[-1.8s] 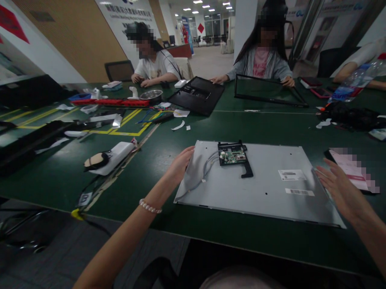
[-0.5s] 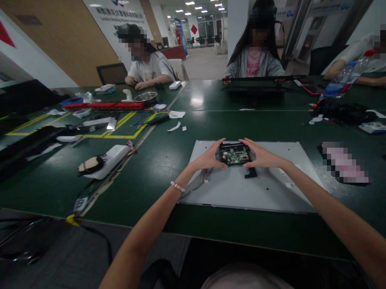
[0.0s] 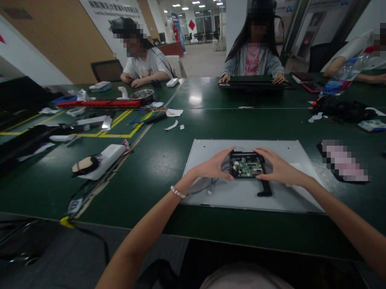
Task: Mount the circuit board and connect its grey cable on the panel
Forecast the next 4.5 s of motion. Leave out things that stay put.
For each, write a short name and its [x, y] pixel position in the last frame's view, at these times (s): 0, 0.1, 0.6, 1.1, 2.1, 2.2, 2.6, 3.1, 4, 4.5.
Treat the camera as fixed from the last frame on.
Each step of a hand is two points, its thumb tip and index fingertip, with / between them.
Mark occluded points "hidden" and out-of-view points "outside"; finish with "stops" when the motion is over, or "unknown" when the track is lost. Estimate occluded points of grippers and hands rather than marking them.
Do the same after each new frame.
long white tape strip: [172, 126] [172, 126] [172, 126] hidden hidden [191, 122] hidden hidden [222, 150] [227, 151]
small white tape piece: [182, 127] [182, 127] [182, 127] [180, 126] [183, 123] [186, 125] [202, 135] [241, 159] [248, 153] [250, 153]
left hand: [233, 179]/[237, 147] [233, 180]/[238, 148] [221, 158]/[223, 140] [181, 129]/[176, 124] [179, 126]/[182, 127] [188, 126]/[191, 126] [234, 153]/[237, 153] [236, 168]/[241, 167] [229, 161]/[228, 163] [228, 160]/[231, 159]
right hand: [259, 176]/[253, 150] [261, 179]/[256, 153] [256, 180]/[251, 159] [255, 180]/[250, 160] [255, 179]/[250, 158] [255, 179]/[251, 157] [256, 174]/[253, 153] [248, 168]/[242, 167] [253, 156]/[248, 154] [254, 156]/[250, 156]

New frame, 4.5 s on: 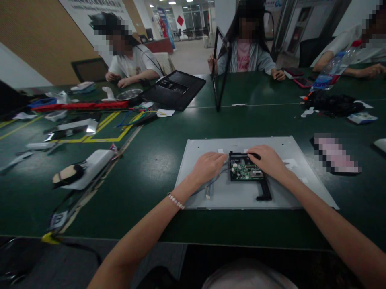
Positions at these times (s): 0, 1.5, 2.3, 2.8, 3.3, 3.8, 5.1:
grey metal display panel: [245, 172] [245, 172] [245, 172] [245, 172] [245, 172] [245, 172] [230, 171]
long white tape strip: [221, 152] [266, 176] [271, 180] [272, 183] [272, 183] hidden [245, 180]
left hand: [224, 161]/[227, 159] [234, 168]/[244, 169] [259, 190]/[267, 187] [262, 192]/[270, 186] [260, 193]/[271, 184] [258, 188]/[272, 177] [175, 188]/[162, 176]
right hand: [250, 155]/[246, 155] [272, 175]/[270, 174] [279, 181]/[274, 179] [277, 185]/[272, 185] [312, 176]/[307, 171] [328, 187]/[326, 176] [295, 190]/[295, 173]

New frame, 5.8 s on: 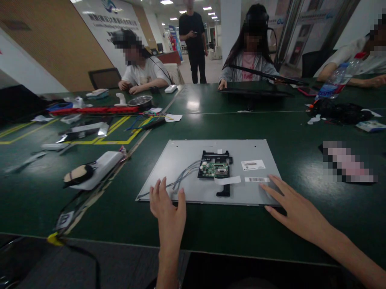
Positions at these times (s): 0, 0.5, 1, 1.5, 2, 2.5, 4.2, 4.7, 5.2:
grey metal display panel: [213, 170] [204, 166] [195, 164] [192, 162] stops
green circuit board in black bracket: [215, 167] [215, 167] [215, 167] [215, 167] [215, 167] [215, 167] [215, 167] [191, 157] [189, 153]
long white tape strip: [227, 181] [227, 181] [227, 181] [200, 169] [190, 162] [181, 130] [188, 131] [181, 130] [181, 130]
left hand: [181, 190]/[166, 178] [181, 191]/[169, 179] [184, 192]/[173, 177] [191, 169]/[190, 158] [181, 156]/[186, 154] [174, 131]/[173, 129] [188, 131]/[187, 127] [195, 149]/[191, 141] [197, 155]/[191, 146]
right hand: [269, 208]/[262, 186] [246, 198]/[242, 179] [227, 195]/[222, 173] [221, 191]/[218, 170] unknown

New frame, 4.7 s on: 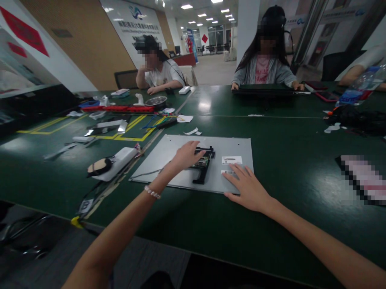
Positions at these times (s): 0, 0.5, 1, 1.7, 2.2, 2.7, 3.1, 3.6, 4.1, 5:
grey metal display panel: [200, 163] [200, 163] [200, 163] [200, 163] [201, 163] [204, 167] [214, 170] [230, 177] [252, 185] [262, 185]
green circuit board in black bracket: [198, 158] [197, 154] [196, 153] [196, 153] [255, 173] stops
left hand: [204, 151]/[200, 142] [205, 156]/[200, 147] [204, 154]/[198, 146] [194, 148]/[189, 142] [164, 148]/[157, 147] [161, 149]/[157, 147] [166, 149]/[164, 150] [181, 153]/[176, 161] [199, 157]/[193, 165] [199, 132]/[197, 134]

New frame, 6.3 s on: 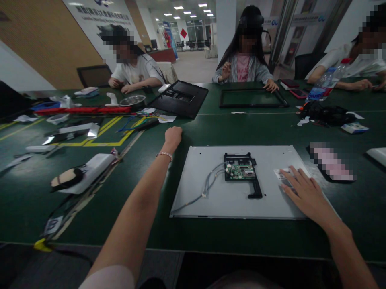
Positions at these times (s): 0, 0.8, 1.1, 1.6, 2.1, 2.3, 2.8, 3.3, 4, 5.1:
long white tape strip: hidden [261, 151] [261, 152] [265, 158] [264, 164] [263, 164] [262, 165] [263, 164] [262, 165] [259, 183]
small white tape piece: hidden hidden hidden [250, 148] [245, 152] stops
left hand: [178, 133]/[180, 134] [255, 155]/[259, 154] [258, 156]/[260, 156] [246, 151]/[253, 146] [240, 154]/[241, 156] [241, 155]/[243, 152] [240, 156]/[243, 151] [241, 156]/[239, 160] [242, 154]/[243, 152] [253, 191]/[255, 188]
right hand: [285, 187]/[282, 173] [261, 166]/[259, 154] [263, 163]/[264, 158] [270, 160]/[269, 159] [275, 165]/[269, 164] [274, 166]/[268, 165] [272, 167]/[266, 167] [271, 167]/[266, 167] [271, 166]/[264, 165] [274, 192]/[263, 184]

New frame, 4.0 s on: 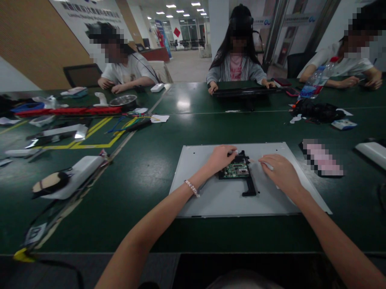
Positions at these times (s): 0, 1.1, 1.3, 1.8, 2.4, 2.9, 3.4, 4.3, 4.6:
long white tape strip: [255, 163] [252, 181] [253, 180] [254, 183] [256, 180] [258, 179] [252, 182] [249, 181] [248, 182]
left hand: [236, 153]/[237, 151] [247, 190]/[248, 187] [245, 189]/[247, 186] [256, 203]/[257, 187] [262, 211]/[255, 191] [265, 203]/[256, 187] [267, 206]/[259, 186] [259, 206]/[258, 186] [258, 206]/[258, 185]
right hand: [264, 164]/[258, 163] [268, 189]/[257, 182] [266, 190]/[257, 183] [263, 194]/[255, 183] [267, 183]/[258, 174] [268, 180]/[258, 178] [271, 182]/[259, 176] [263, 199]/[254, 183] [261, 200]/[253, 183]

